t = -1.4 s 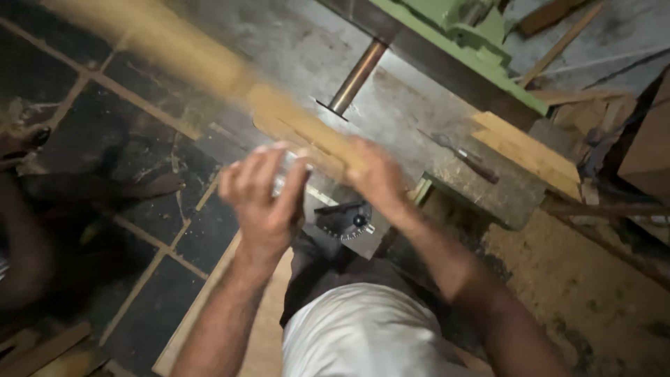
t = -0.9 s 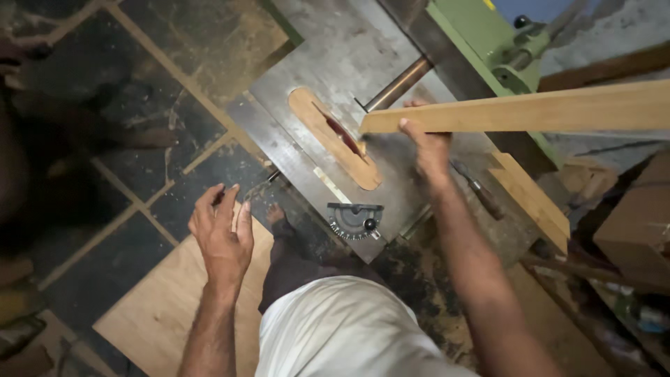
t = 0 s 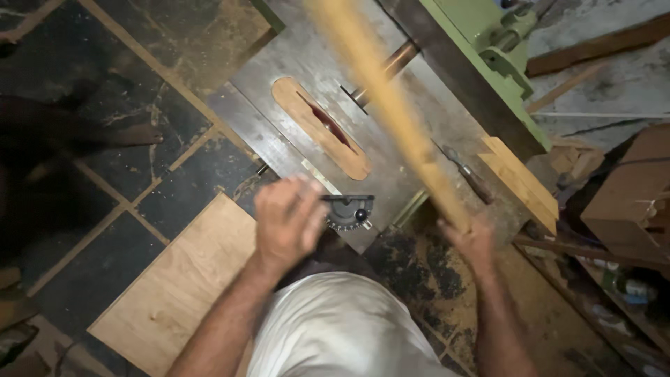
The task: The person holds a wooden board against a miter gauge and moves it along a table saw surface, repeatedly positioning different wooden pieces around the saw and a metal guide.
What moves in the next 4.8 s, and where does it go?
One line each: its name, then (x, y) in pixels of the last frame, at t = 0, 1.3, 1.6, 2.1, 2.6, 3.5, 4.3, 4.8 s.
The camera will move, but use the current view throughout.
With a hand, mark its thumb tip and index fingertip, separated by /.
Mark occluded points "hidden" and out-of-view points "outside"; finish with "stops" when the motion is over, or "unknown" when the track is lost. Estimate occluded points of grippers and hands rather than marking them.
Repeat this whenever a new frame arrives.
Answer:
long wooden board with mitered ends: (379, 103) (247, 187) (247, 192) (245, 190) (228, 180) (224, 171) stops
black miter gauge with metal bar: (347, 210) (325, 215) (322, 212) (318, 210) (304, 203) (299, 191) stops
left hand: (327, 208)/(321, 184) (320, 213)/(314, 175) (318, 206)/(312, 175) (300, 203)/(307, 174) (286, 193)/(293, 164) (283, 182)/(288, 154) (283, 182)/(284, 153) (292, 182)/(290, 154)
right hand: (440, 224)/(453, 208) (334, 212)/(342, 192) (328, 205)/(338, 184) (323, 203)/(337, 181) (307, 197)/(321, 175) (301, 187)/(315, 166) stops

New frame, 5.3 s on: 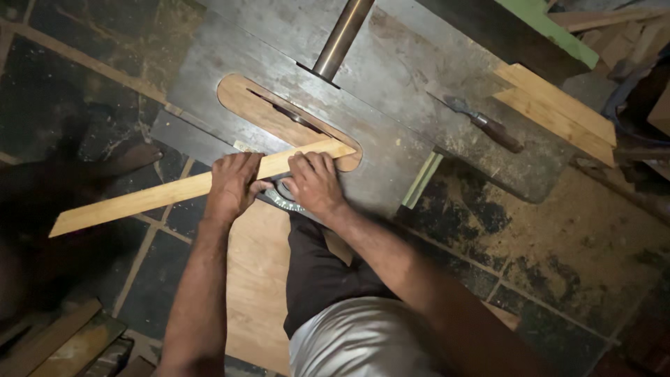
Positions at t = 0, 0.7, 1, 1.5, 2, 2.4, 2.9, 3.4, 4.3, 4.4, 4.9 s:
long wooden board with mitered ends: (202, 184) (266, 212) (264, 219) (345, 225) (379, 186) (375, 187) (375, 187) (375, 187) (375, 187) (375, 187) (378, 198)
black miter gauge with metal bar: (280, 192) (341, 223) (359, 214) (447, 243) (502, 298) (493, 281) (480, 291) (463, 275) (447, 255) (438, 254) (412, 242)
left hand: (273, 184)/(262, 153) (321, 216)/(324, 186) (294, 223)/(293, 196) (379, 237)/(369, 206) (448, 180)/(456, 152) (459, 193)/(453, 183) (434, 229)/(443, 223) (416, 232)/(422, 222) (407, 242)/(414, 244) (402, 251)/(406, 263) (370, 230)/(357, 208)
right hand: (285, 183)/(291, 158) (351, 214)/(356, 194) (369, 230)/(377, 212) (455, 248)/(457, 243) (515, 304)/(524, 308) (513, 288)/(524, 291) (494, 292)/(499, 292) (482, 279)/(489, 279) (460, 261)/(467, 259) (454, 257)/(460, 256) (425, 242)/(436, 242)

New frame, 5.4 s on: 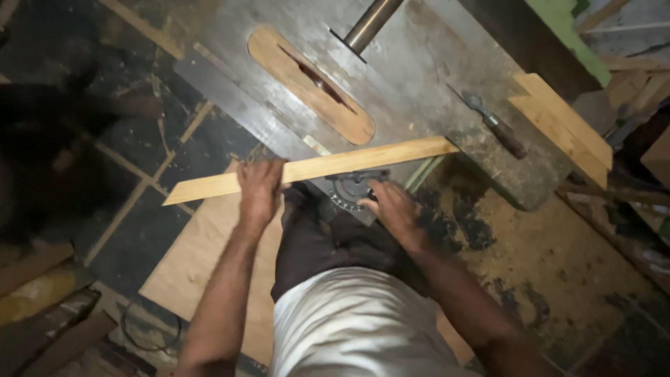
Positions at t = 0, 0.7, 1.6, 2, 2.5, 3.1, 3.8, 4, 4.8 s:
long wooden board with mitered ends: (310, 169) (261, 152) (252, 157) (238, 145) (214, 132) (211, 130) (212, 131) (211, 132) (207, 127)
black miter gauge with metal bar: (353, 188) (322, 177) (313, 174) (299, 161) (288, 145) (286, 140) (286, 140) (285, 141) (280, 140)
left hand: (288, 183)/(285, 161) (275, 167)/(270, 136) (283, 157)/(295, 133) (279, 152)/(283, 121) (259, 131)/(261, 105) (267, 135)/(269, 101) (269, 133)/(268, 103) (264, 134)/(267, 104) (260, 132)/(265, 102)
right hand: (361, 204)/(371, 183) (324, 175)/(339, 147) (321, 169)/(333, 143) (308, 156)/(319, 130) (295, 143)/(306, 117) (297, 137)/(303, 114) (297, 137)/(303, 114) (297, 136)/(301, 114) (292, 134)/(299, 112)

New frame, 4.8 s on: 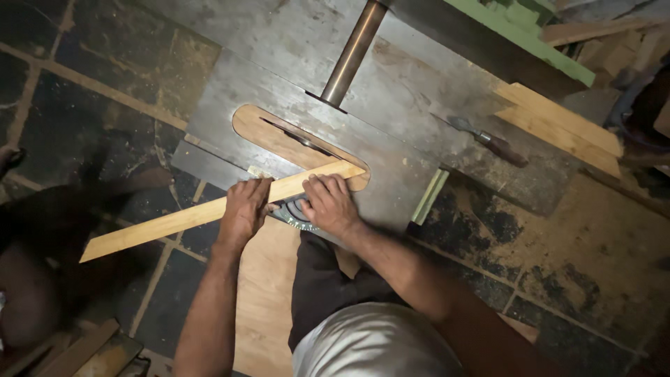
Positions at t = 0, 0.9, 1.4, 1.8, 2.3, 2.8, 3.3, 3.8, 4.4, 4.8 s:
long wooden board with mitered ends: (221, 208) (215, 205) (202, 199) (184, 193) (176, 192) (211, 204) (270, 226) (284, 232) (281, 229) (276, 231)
black miter gauge with metal bar: (293, 212) (287, 210) (275, 205) (259, 199) (253, 196) (286, 208) (342, 226) (356, 233) stops
left hand: (272, 206)/(271, 178) (273, 202)/(266, 174) (261, 198)/(253, 169) (243, 191)/(237, 162) (239, 190)/(229, 160) (272, 200)/(265, 173) (322, 220)/(321, 193) (335, 227)/(332, 200) (346, 226)/(334, 199) (344, 226)/(331, 203)
right hand: (303, 202)/(306, 181) (295, 200)/(299, 180) (283, 194)/(287, 175) (266, 188)/(269, 167) (260, 186)/(263, 165) (294, 199)/(296, 180) (352, 219)/(356, 201) (363, 226)/(368, 207) (360, 221)/(365, 202) (359, 223)/(364, 205)

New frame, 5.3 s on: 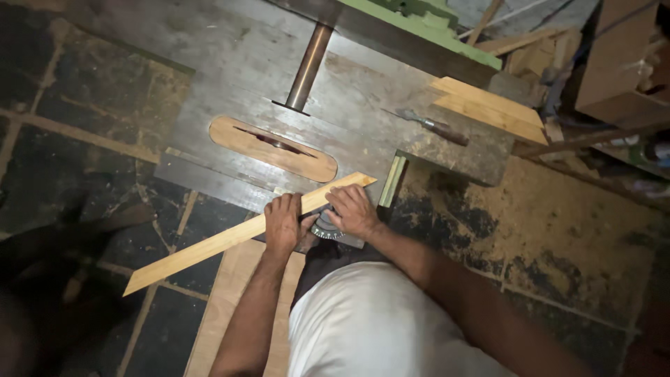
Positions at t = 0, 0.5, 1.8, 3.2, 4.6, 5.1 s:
long wooden board with mitered ends: (248, 229) (254, 229) (253, 227) (225, 216) (194, 203) (193, 201)
black miter gauge with metal bar: (323, 223) (326, 224) (322, 222) (295, 213) (254, 207) (252, 207)
left hand: (317, 217)/(301, 194) (320, 217)/(303, 194) (319, 217)/(301, 192) (284, 208)/(275, 183) (246, 201)/(238, 173) (244, 199)/(235, 173)
right hand: (328, 213)/(327, 194) (332, 215)/(330, 195) (331, 214)/(328, 193) (301, 202)/(300, 184) (260, 192)/(263, 173) (257, 190)/(261, 173)

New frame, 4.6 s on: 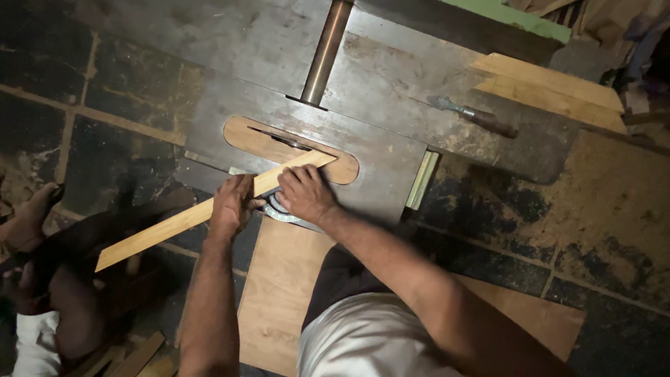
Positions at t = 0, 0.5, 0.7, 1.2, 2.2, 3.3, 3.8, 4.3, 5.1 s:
long wooden board with mitered ends: (213, 207) (211, 205) (210, 204) (207, 205) (206, 205) (299, 233) (515, 149) (504, 131) (504, 131)
black miter gauge with metal bar: (274, 205) (272, 205) (270, 203) (268, 203) (272, 203) (355, 212) (355, 212) (362, 208) (400, 223)
wooden-handled screwdriver: (468, 113) (468, 113) (468, 113) (468, 113) (468, 113) (468, 113) (468, 113) (489, 101) (486, 108)
left hand: (265, 203)/(256, 174) (262, 201)/(252, 173) (259, 200)/(250, 172) (257, 200)/(249, 173) (257, 199)/(249, 173) (394, 231)/(400, 197) (473, 236)/(472, 219) (387, 209)/(363, 204) (367, 215)/(362, 215)
right hand: (278, 195)/(280, 176) (275, 193)/(278, 175) (273, 192)/(276, 173) (270, 192)/(273, 172) (272, 193)/(274, 173) (406, 235)/(409, 191) (588, 193)/(612, 171) (520, 120)/(520, 105) (470, 144)/(471, 143)

